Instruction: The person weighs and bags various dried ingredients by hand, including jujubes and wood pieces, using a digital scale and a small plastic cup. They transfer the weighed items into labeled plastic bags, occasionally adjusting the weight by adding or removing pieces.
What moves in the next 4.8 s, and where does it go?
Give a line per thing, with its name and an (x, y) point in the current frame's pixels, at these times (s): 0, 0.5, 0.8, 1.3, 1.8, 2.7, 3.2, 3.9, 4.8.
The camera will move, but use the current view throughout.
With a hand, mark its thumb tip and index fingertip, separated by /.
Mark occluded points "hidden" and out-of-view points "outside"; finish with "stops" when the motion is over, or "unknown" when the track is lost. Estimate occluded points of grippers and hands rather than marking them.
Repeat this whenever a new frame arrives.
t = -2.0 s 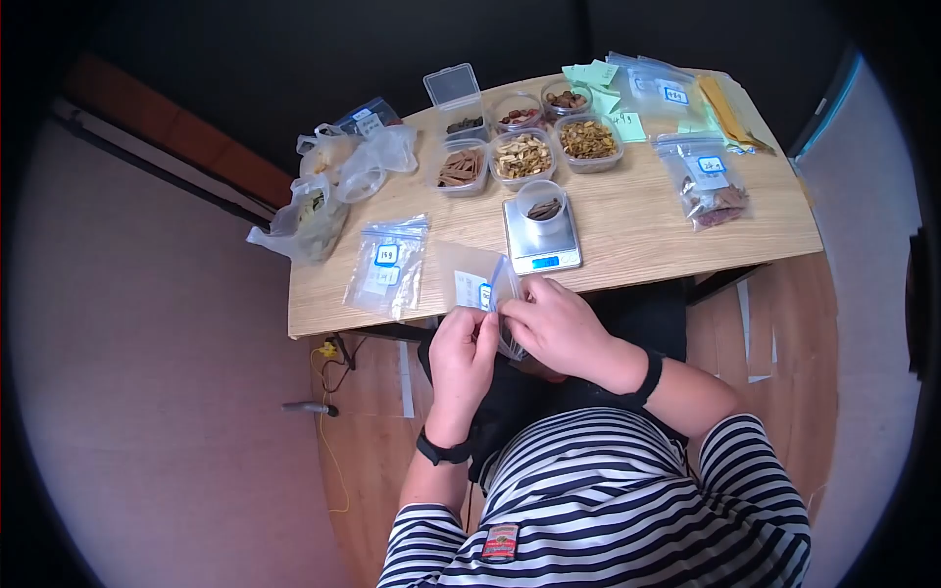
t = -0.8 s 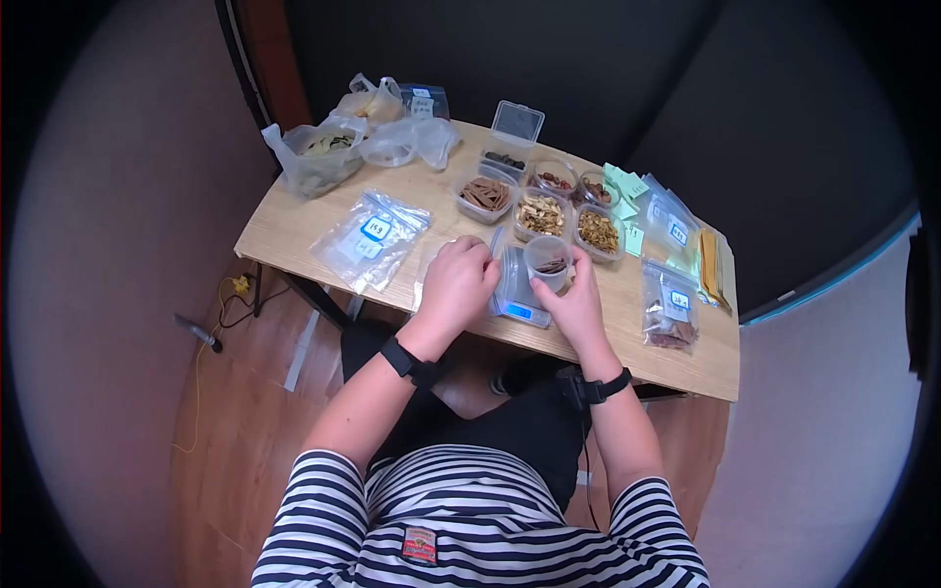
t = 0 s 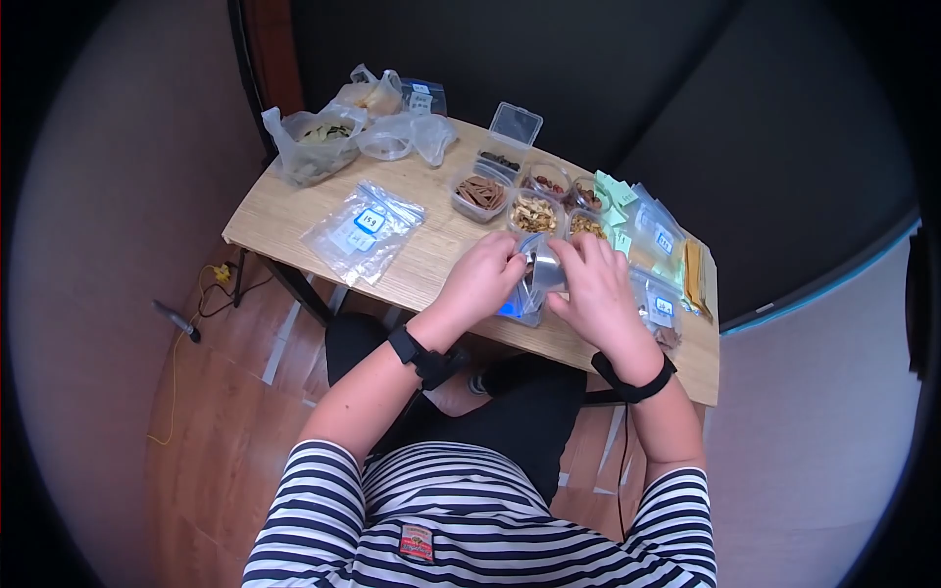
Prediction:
zip bag with blue label and white paper slip: (518, 279) (510, 264) (477, 249) (479, 247) (507, 284) (506, 324) (562, 332) (647, 311) (657, 313)
left hand: (522, 257)/(512, 263) (499, 239)/(495, 245) (466, 224)/(467, 239) (461, 227)/(462, 242) (489, 264)/(475, 245) (496, 285)/(497, 289) (460, 267)/(471, 269) (478, 284)/(471, 288) (417, 251)/(407, 240)
right hand: (557, 293)/(555, 244) (555, 280)/(560, 221) (533, 287)/(559, 248) (530, 292)/(576, 259) (527, 290)/(515, 271) (553, 304)/(527, 301) (607, 326)/(589, 329) (676, 298)/(678, 297) (583, 314)/(584, 328)

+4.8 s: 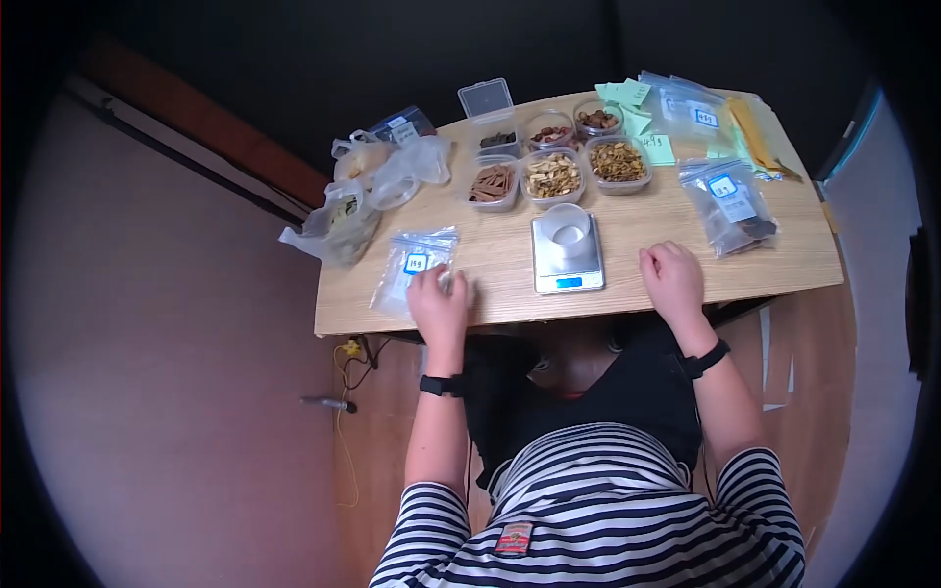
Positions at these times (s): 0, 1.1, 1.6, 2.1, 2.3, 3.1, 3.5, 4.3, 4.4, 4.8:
clear zip bag with blue label: (415, 272) (411, 276) (407, 271) (454, 258) (457, 259) (456, 259) (441, 260) stops
left hand: (456, 274)/(443, 269) (421, 282)/(413, 284) (397, 271)/(395, 277) (463, 279)/(453, 271) (506, 274)/(495, 276) (480, 296)/(475, 284) (515, 267)/(492, 244) (581, 254)/(536, 202) (582, 252)/(538, 203) (587, 243)/(551, 198)
right hand: (643, 252)/(652, 265) (644, 253)/(651, 262) (645, 252)/(652, 261) (644, 253)/(650, 262) (643, 253)/(651, 262) (642, 253)/(649, 263) (641, 253)/(647, 261) (610, 180)/(603, 148) stops

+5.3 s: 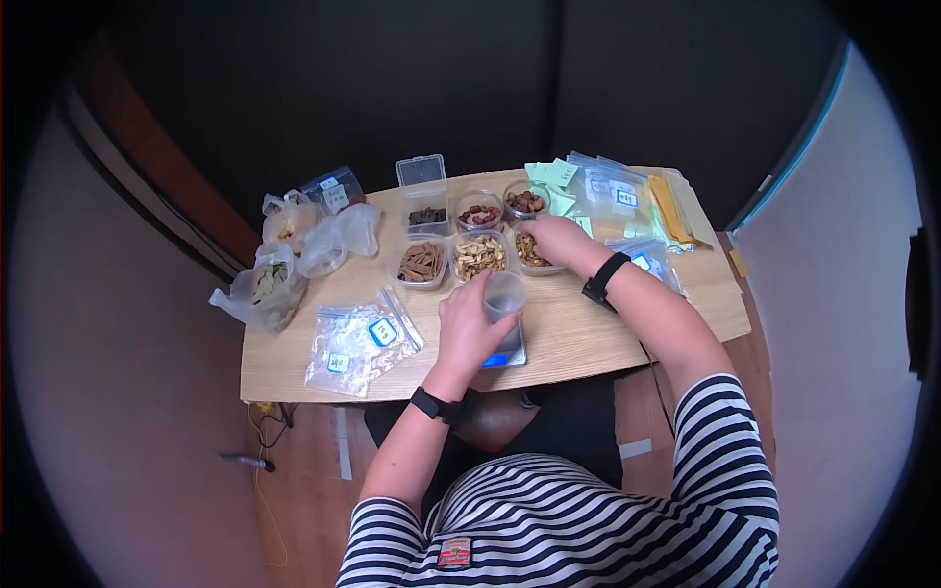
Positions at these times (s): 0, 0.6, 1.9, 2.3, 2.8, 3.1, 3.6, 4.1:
small clear plastic cup: (503, 295) (516, 254) (500, 260) (498, 275) (511, 269) (514, 270) (508, 271) (508, 265)
left hand: (516, 315)/(486, 269) (527, 271)/(501, 226) (516, 278)/(484, 236) (512, 293)/(482, 250) (522, 288)/(493, 243) (527, 289)/(498, 243) (521, 290)/(492, 245) (520, 284)/(493, 241)
right hand: (541, 246)/(526, 232) (538, 229)/(536, 222) (547, 239)/(548, 239) (528, 256)/(530, 244) (544, 237)/(541, 233) (541, 246)/(540, 238) (544, 248)/(535, 243) (546, 239)/(539, 232)

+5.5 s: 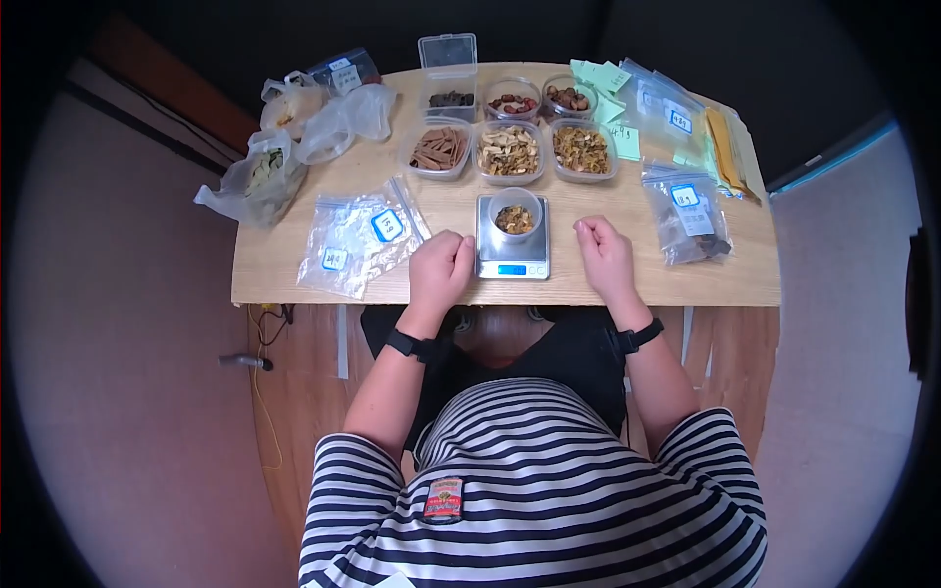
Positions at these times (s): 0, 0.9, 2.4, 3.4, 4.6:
small clear plastic cup: (515, 216) (515, 216) (515, 216) (515, 216) (505, 238)
clear zip bag with blue label: (373, 229) (373, 229) (373, 229) (379, 221) (433, 226)
left hand: (468, 238)/(458, 257) (459, 231)/(450, 254) (469, 241)/(458, 255) (405, 231)/(401, 237) (466, 251)/(463, 202)
right hand: (577, 225)/(579, 231) (572, 229)/(575, 234) (558, 214)/(562, 225) (566, 238)/(570, 249) (501, 267)/(506, 205)

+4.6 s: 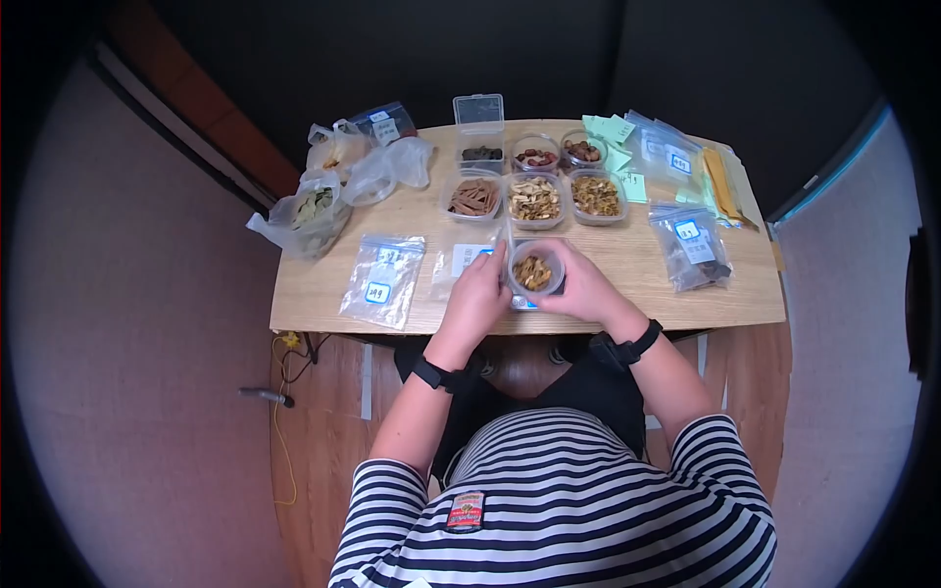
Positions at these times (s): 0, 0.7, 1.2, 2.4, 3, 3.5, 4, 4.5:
small clear plastic cup: (535, 270) (536, 277) (537, 266) (530, 259) (512, 248) (549, 256) stops
clear zip bag with blue label: (472, 262) (513, 251) (518, 257) (519, 261) (504, 255) (464, 241) (461, 246) (463, 281)
left hand: (501, 284)/(498, 241) (503, 264)/(500, 240) (492, 251)/(488, 251) (502, 254)/(499, 256) (486, 248)/(490, 250) (439, 239)/(446, 240) (434, 249)/(439, 249) (452, 281)/(445, 268)
right hand: (532, 295)/(535, 242) (538, 309)/(529, 256) (536, 300)/(536, 255) (535, 285)/(534, 236) (530, 272)/(518, 224) (543, 281)/(555, 236) (544, 287)/(568, 241) (484, 303)/(477, 268)

